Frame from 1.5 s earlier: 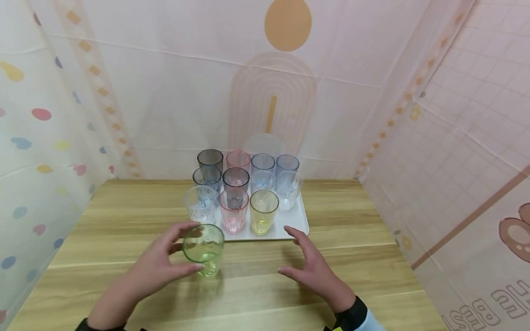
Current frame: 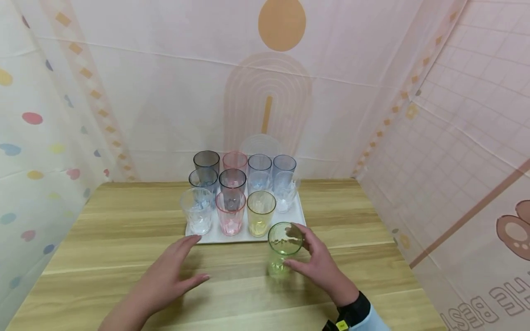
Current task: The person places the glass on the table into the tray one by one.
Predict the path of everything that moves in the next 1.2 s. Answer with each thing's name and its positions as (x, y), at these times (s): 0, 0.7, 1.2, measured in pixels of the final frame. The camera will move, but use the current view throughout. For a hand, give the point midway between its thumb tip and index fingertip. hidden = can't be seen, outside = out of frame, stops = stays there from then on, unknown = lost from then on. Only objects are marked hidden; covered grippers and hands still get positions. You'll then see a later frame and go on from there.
green translucent glass: (284, 246) (297, 206) (291, 211)
left hand: (195, 254) (174, 256) (172, 257)
right hand: (273, 242) (288, 203) (283, 207)

